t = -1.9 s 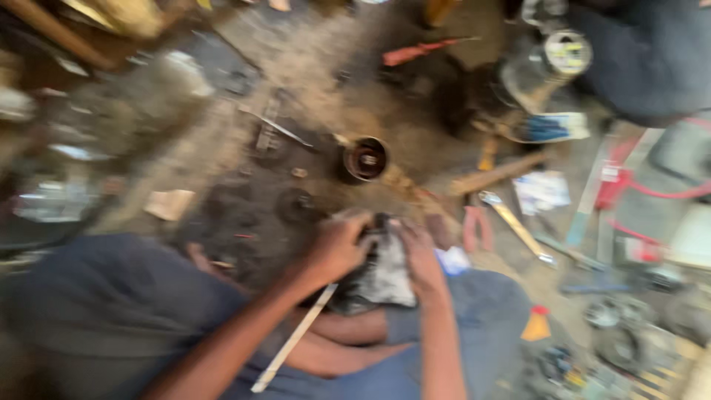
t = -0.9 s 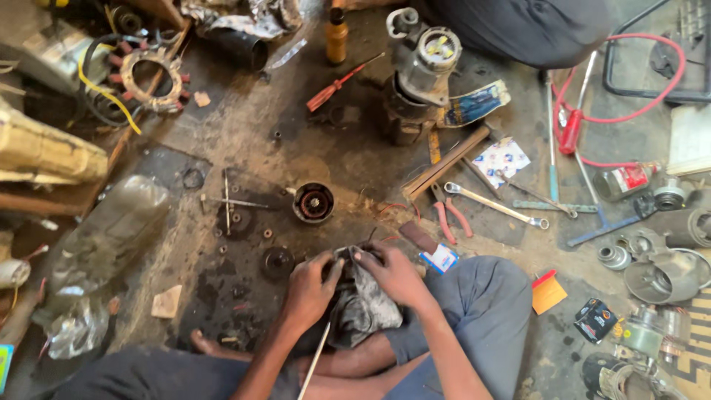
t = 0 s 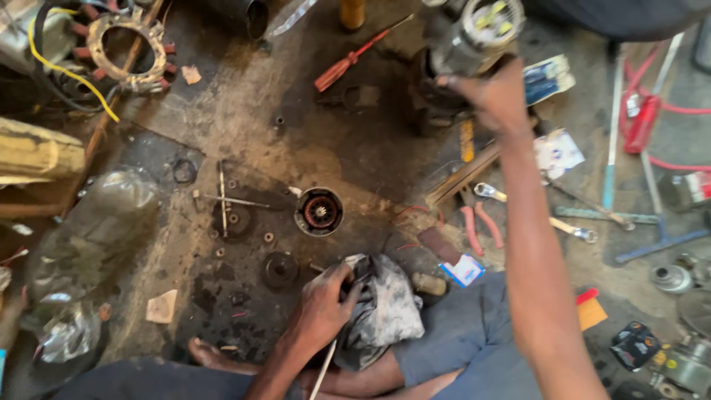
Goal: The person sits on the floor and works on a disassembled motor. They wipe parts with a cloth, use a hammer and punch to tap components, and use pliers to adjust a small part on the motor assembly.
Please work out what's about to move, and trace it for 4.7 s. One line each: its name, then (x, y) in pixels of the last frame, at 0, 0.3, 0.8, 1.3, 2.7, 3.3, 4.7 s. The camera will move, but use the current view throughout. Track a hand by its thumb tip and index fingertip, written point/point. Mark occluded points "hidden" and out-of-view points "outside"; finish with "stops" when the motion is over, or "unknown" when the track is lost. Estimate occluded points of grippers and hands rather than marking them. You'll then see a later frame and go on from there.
starter motor gear housing: (467, 50) (437, 98) (419, 145) stops
small metal coil spring: (351, 278) (355, 276) (352, 287) (361, 281) (348, 264) (345, 261) (388, 238)
left hand: (358, 286)/(349, 279) (358, 288)/(353, 271) (359, 298)/(351, 280) (357, 292)/(352, 271) (338, 268)/(352, 285) (335, 263)/(345, 261) (382, 241)/(375, 239)
right hand: (445, 85)/(460, 46) (420, 134)/(443, 86) (401, 190)/(414, 155) (457, 216)/(480, 156) (356, 259)/(356, 247) (353, 251)/(348, 231) (400, 234)/(395, 234)

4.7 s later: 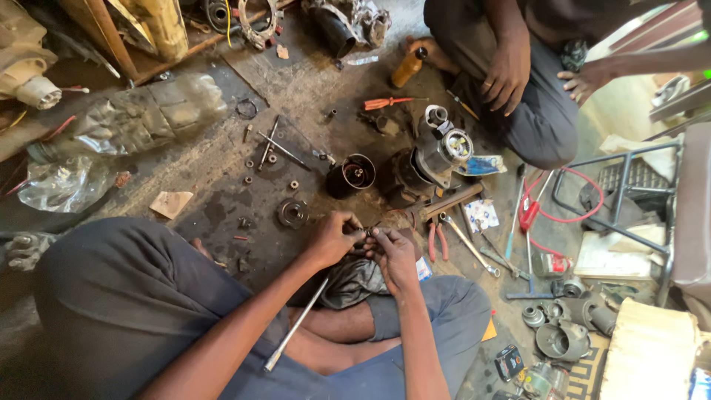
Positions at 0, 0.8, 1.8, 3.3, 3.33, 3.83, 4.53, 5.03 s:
cylindrical metal solenoid: (24, 251) (24, 251) (24, 251) (24, 251) (24, 251) (24, 251) (24, 251) (67, 227)
small metal coil spring: (368, 232) (368, 232) (373, 234) (410, 223) (426, 220) (448, 165) (479, 91) (488, 136)
left hand: (363, 232)/(357, 231) (369, 222)/(352, 232) (371, 228)/(364, 230) (390, 214)/(379, 222) (389, 216)/(380, 222) (384, 224)/(374, 223) (280, 173)/(283, 160) (97, 218)/(75, 208)
right hand: (377, 232)/(372, 232) (376, 230)/(372, 234) (381, 229)/(375, 230) (415, 219)/(415, 213) (429, 216)/(428, 208) (480, 108)/(485, 106) (489, 97)/(486, 100) (503, 148)/(498, 145)

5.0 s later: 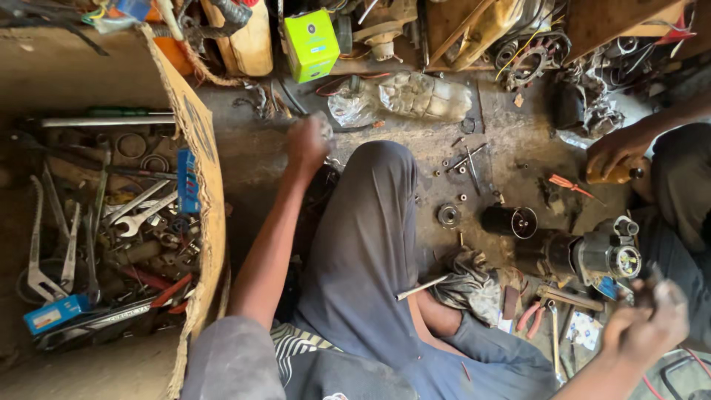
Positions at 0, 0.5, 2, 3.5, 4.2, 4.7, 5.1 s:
cylindrical metal solenoid: (320, 128) (453, 152) (487, 196) (493, 198) (510, 213) (501, 268) (516, 302)
small metal coil spring: (653, 273) hidden (650, 267) (645, 252) hidden hidden hidden
left hand: (331, 132)/(325, 118) (444, 99)/(453, 122) (486, 174)/(474, 184) (493, 174)/(478, 187) (513, 189)/(506, 202) (528, 233)/(516, 252) (546, 234)/(519, 265)
right hand: (661, 292)/(658, 286) (617, 284)/(619, 276) (661, 276)/(667, 274) (658, 259)/(661, 259) (644, 281)/(651, 277) (522, 271)/(520, 256) (545, 307)/(535, 289)

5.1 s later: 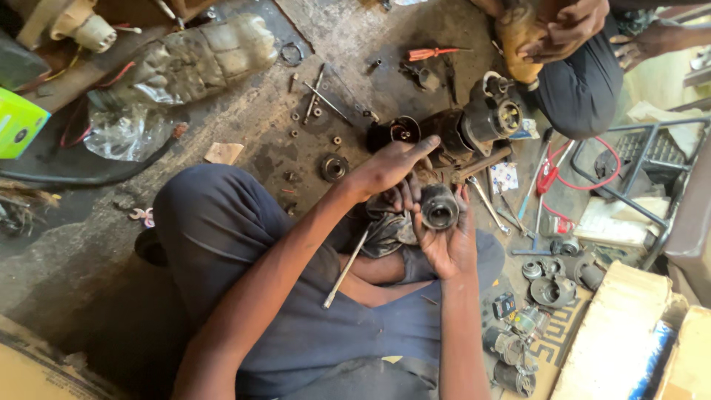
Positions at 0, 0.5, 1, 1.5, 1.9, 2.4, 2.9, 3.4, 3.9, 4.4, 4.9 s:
starter motor gear housing: (472, 124) (472, 124) (483, 129) (492, 135) (487, 126) (474, 133) (450, 133) (449, 123) (472, 123) stops
cylindrical metal solenoid: (439, 209) (496, 175) (568, 104) (586, 116) (577, 162) (541, 243) (515, 255) (539, 274) (554, 232) (607, 183) (596, 175)
left hand: (429, 138)/(424, 175) (411, 146)/(405, 155) (506, 118)/(506, 69) (498, 139)/(500, 103) (484, 145)/(475, 110) (466, 129)/(521, 102) (438, 121)/(475, 127) (439, 119)/(470, 94) (465, 138)/(480, 92) (499, 163)/(508, 159) (505, 164)/(509, 164)
right hand: (463, 199)/(448, 185) (527, 180)/(506, 165) (606, 93)/(570, 93) (605, 112)/(615, 97) (558, 182)/(655, 149) (583, 250)/(546, 220) (523, 266)/(514, 237) (503, 281)/(554, 257) (596, 234)/(558, 216) (648, 178)/(599, 168) (629, 169)/(610, 163)

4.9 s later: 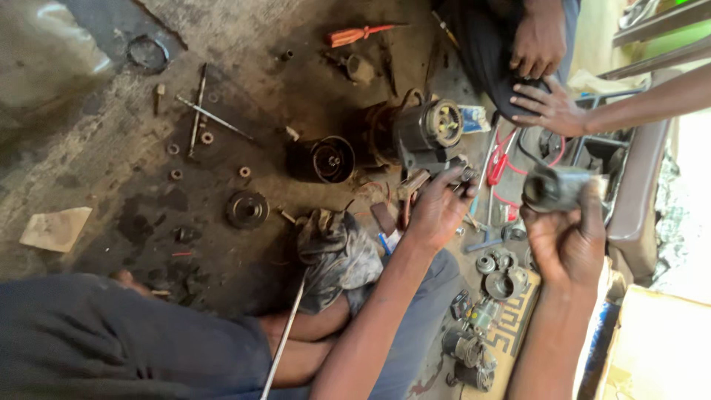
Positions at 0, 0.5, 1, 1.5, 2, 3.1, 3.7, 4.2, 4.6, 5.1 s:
starter motor gear housing: (413, 133) (413, 133) (413, 133) (413, 133) (413, 133) (413, 133) (413, 133) (413, 133) (413, 133) (402, 148)
cylindrical metal solenoid: (558, 189) (525, 171) (552, 180) (577, 179) (582, 174) (544, 176) (501, 171) (481, 166) (465, 152) (435, 142)
left hand: (456, 169)/(461, 168) (474, 170)/(480, 169) (490, 183)/(492, 174) (507, 183)/(501, 175) (514, 179)/(504, 171) (501, 187)/(506, 187) (461, 164)/(473, 162) (431, 149)/(449, 154) (444, 170)/(439, 142) (444, 165)/(468, 138)
right hand: (594, 185)/(572, 174) (552, 164)/(535, 164) (602, 170)/(566, 171) (625, 180)/(597, 184) (615, 175)/(618, 160) (534, 169)/(588, 159) (488, 174)/(518, 164) (456, 166)/(476, 152) (442, 159)/(463, 141) (407, 152)/(434, 133)

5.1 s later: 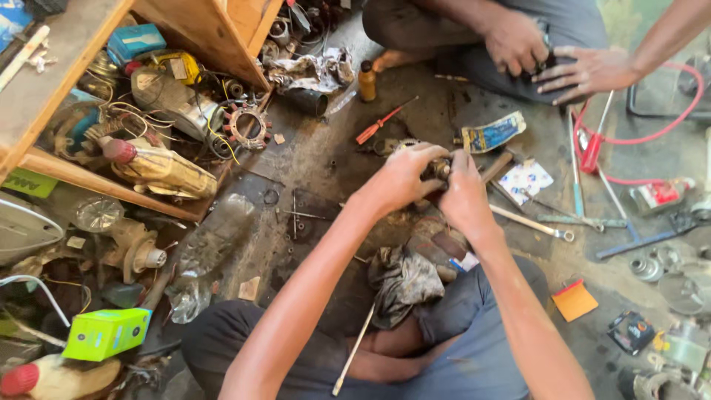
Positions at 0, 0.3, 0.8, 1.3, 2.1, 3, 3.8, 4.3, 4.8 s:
starter motor gear housing: (428, 183) (431, 194) (417, 155) (427, 181) (422, 171) (416, 174) (428, 163) hidden hidden
cylindrical metal solenoid: (440, 168) (438, 170) (455, 171) (455, 141) (435, 110) (418, 115) (440, 110) hidden hidden
left hand: (442, 182)/(449, 154) (445, 179)/(447, 158) (459, 188)/(458, 155) (469, 151)/(461, 130) (448, 104)/(428, 76) (419, 152)/(429, 99) (431, 159)/(438, 108) unknown
right hand: (435, 184)/(450, 160) (424, 195)/(439, 167) (427, 187)/(435, 170) (430, 178)/(440, 162) (427, 155)/(451, 152) (419, 160)/(430, 150) (342, 265)/(341, 253) (329, 278)/(328, 266) (263, 217)/(263, 205)

